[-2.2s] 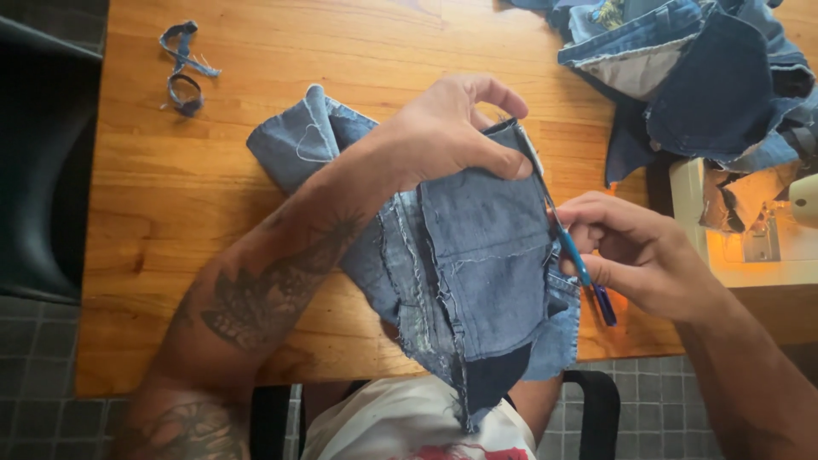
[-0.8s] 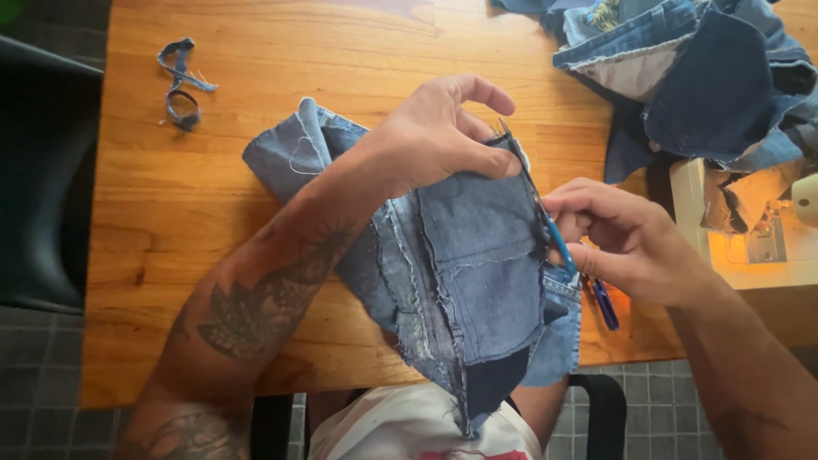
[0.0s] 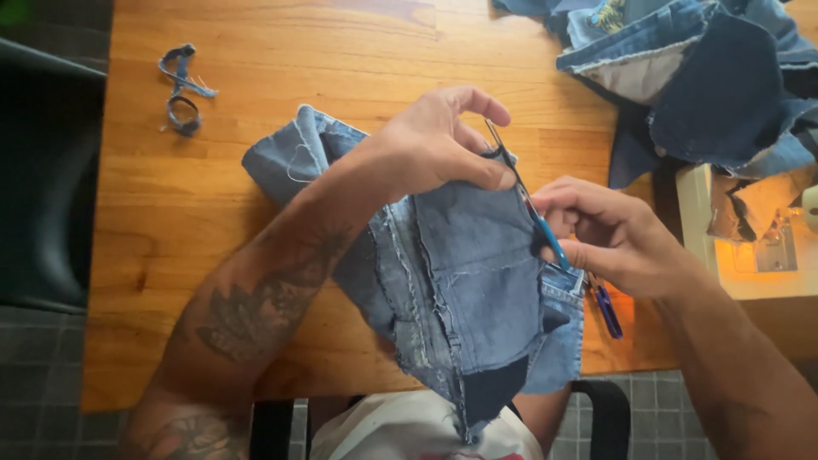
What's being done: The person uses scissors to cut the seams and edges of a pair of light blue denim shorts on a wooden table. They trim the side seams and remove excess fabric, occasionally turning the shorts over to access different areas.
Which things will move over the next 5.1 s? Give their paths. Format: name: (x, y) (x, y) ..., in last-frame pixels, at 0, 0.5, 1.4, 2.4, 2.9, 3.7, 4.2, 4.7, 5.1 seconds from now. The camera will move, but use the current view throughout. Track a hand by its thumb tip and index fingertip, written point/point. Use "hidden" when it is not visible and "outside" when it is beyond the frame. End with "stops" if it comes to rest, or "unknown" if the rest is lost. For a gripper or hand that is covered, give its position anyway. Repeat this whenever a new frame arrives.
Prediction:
light blue patchwork denim shorts: (445, 272) (447, 269) (447, 271) (437, 293) (425, 319) (353, 299) (395, 298) (381, 291) (390, 278)
teal-handled scissors: (529, 204) (526, 202) (528, 194) (585, 164) stops
left hand: (506, 180)/(508, 127) (509, 184)/(518, 174) (506, 181)/(508, 161) (415, 250)/(401, 221) (319, 188)/(367, 141) (341, 174)/(346, 172) (177, 188)/(182, 161) (254, 176)/(299, 162) (264, 132)/(289, 77)
right hand: (556, 251)/(531, 206) (549, 262)/(528, 213) (538, 249)/(526, 203) (532, 274)/(530, 289) (508, 339)/(509, 338) (454, 354)/(473, 342) (615, 311)/(613, 313) (445, 345)/(468, 332) (543, 364)/(541, 351)

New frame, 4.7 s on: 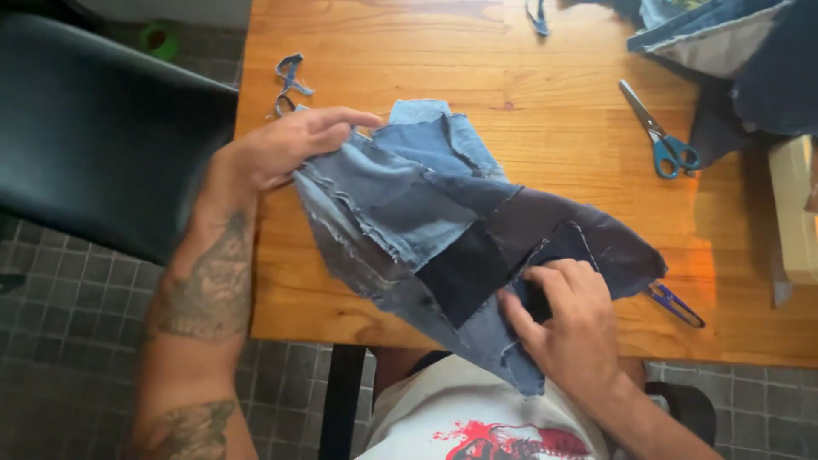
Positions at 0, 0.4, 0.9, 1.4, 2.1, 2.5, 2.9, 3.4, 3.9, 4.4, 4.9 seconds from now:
light blue patchwork denim shorts: (447, 236) (455, 216) (460, 209) (459, 212) (458, 223) (450, 233) (427, 227) (443, 192) (437, 175) (425, 179) (430, 180)
left hand: (350, 132)/(383, 128) (361, 93)/(381, 50) (429, 77)/(442, 38) (430, 61)/(434, 46) (403, 131)/(399, 124) (380, 73)/(369, 88) (410, 101)/(408, 108) (503, 27)/(481, 32) (503, 212)/(490, 152) (509, 226)/(481, 148) (508, 254)/(515, 179)
right hand: (504, 291)/(526, 280) (598, 306)/(597, 295) (635, 274)/(642, 243) (628, 266)/(625, 269) (562, 297)/(567, 295) (637, 327)/(626, 348) (591, 281)/(600, 307) (552, 300)/(560, 326) (541, 301)/(563, 319) (472, 115)/(488, 109) (674, 158)/(681, 145)

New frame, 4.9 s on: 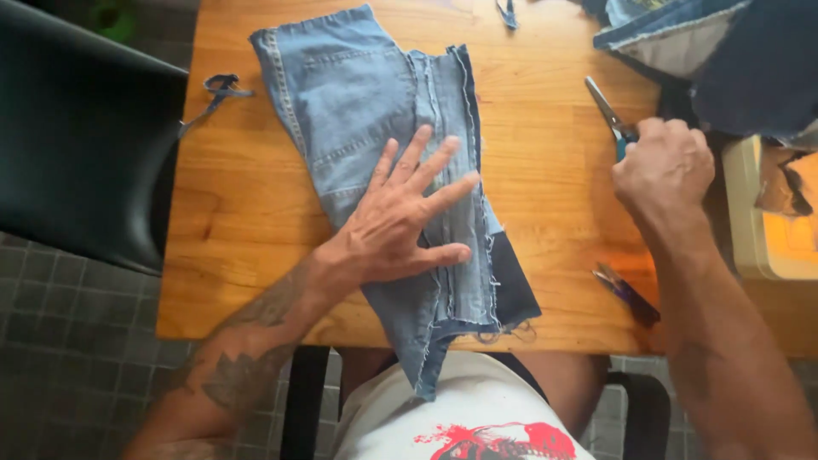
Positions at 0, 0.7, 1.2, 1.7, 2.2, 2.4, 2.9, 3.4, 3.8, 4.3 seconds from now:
light blue patchwork denim shorts: (390, 179) (410, 192) (406, 195) (409, 189) (394, 193) (399, 187) (399, 170) (384, 184) (426, 182) (431, 184)
teal-handled scissors: (616, 125) (642, 161) (642, 161) (642, 161) (642, 161) (642, 161) (642, 161) (642, 161) (642, 161) (657, 170)
left hand: (470, 257)/(477, 179) (465, 317)/(471, 318) (415, 307)/(413, 305) (498, 339)/(505, 338) (479, 315)/(508, 354) (483, 287)/(460, 260) (464, 286)/(416, 243) (457, 283)/(407, 258) (520, 303)/(530, 310) (513, 306)/(499, 296)
right hand: (633, 159)/(640, 147) (577, 224)/(575, 214) (440, 331)/(443, 302) (521, 293)/(510, 294) (490, 297)/(493, 303) (484, 303)/(488, 316) (461, 109)/(479, 122) (506, 60)/(512, 70) (602, 143)/(626, 142) (638, 189)/(636, 161)

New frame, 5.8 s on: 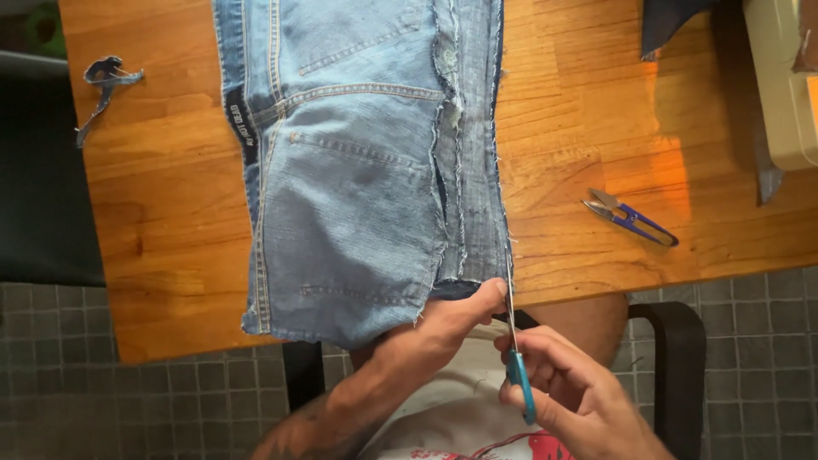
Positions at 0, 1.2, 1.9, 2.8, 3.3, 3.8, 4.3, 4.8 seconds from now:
light blue patchwork denim shorts: (371, 147) (379, 146) (376, 144) (378, 139) (379, 141) (381, 140) (387, 134) (389, 137)
teal-handled scissors: (514, 339) (518, 336) (518, 318) (514, 317) (511, 312) (513, 299) (516, 305) (519, 306)
left hand: (501, 276)/(501, 302) (497, 274)/(496, 310) (498, 277)/(485, 324) (497, 254)/(493, 262) (494, 252)/(491, 255) (493, 257)/(474, 242) (501, 225)/(495, 238) (505, 238)/(497, 272)
right hand: (511, 397)/(500, 354) (517, 399)/(503, 348) (513, 366)/(481, 330) (503, 377)/(484, 333) (499, 372)/(480, 327) (498, 354)/(484, 324) (495, 363)/(481, 322) (499, 363)/(482, 320)

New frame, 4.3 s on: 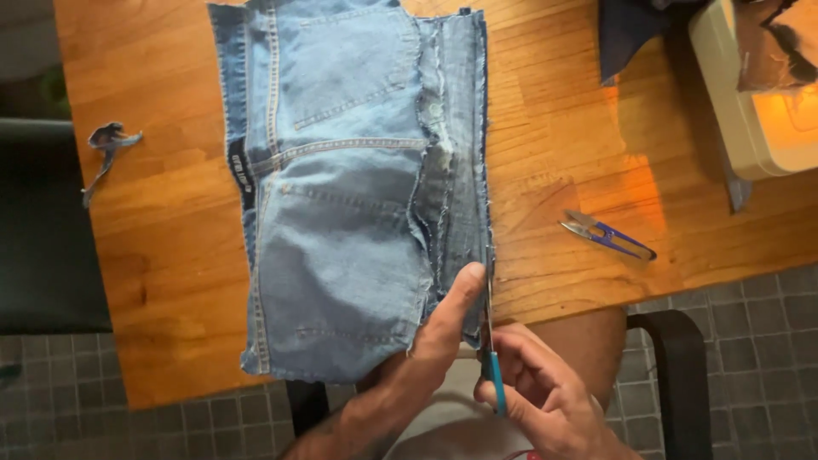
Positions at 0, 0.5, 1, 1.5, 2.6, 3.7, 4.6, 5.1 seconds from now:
light blue patchwork denim shorts: (360, 179) (362, 181) (363, 182) (362, 181) (374, 179) (376, 179) (385, 183) (385, 182)
teal-handled scissors: (491, 332) (494, 334) (493, 328) (493, 321) (499, 316) (498, 327) (507, 316) (508, 319)
left hand: (471, 256)/(472, 266) (478, 268)/(476, 299) (486, 286)/(488, 294) (476, 273)/(477, 278) (489, 260)/(466, 320) (482, 273)/(478, 357) (492, 276)/(487, 332) (484, 272)/(494, 288)
right hand: (481, 389)/(468, 347) (484, 389)/(468, 346) (485, 383)/(469, 337) (483, 372)/(470, 336) (493, 370)/(475, 328) (502, 385)/(475, 337) (509, 368)/(485, 326) (502, 370)/(483, 329)

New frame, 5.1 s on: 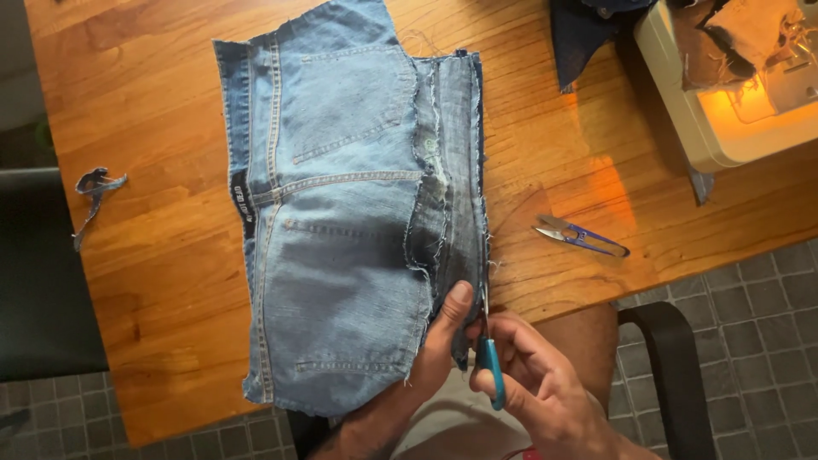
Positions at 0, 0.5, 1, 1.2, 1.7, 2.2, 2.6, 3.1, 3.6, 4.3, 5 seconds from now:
teal-handled scissors: (486, 325) (490, 319) (483, 324) (483, 328) (484, 320) (488, 311) (489, 305) (490, 301) (492, 311) (497, 304) (524, 333)
left hand: (460, 281)/(473, 295) (464, 282)/(470, 317) (467, 273)/(462, 313) (466, 275)/(465, 314) (467, 276)/(460, 317) (480, 282)/(465, 343) (481, 280)/(467, 329) (478, 283)/(473, 320) (476, 284)/(478, 352) (480, 289)/(518, 313) (418, 382)/(434, 380)
right hand: (481, 376)/(464, 336) (491, 372)/(473, 329) (480, 377)/(463, 330) (480, 378)/(458, 335) (483, 370)/(464, 326) (486, 361)/(467, 320) (486, 356)/(469, 313) (490, 344)/(469, 303) (494, 365)/(466, 317) (496, 354)/(478, 306) (538, 392)/(512, 349)

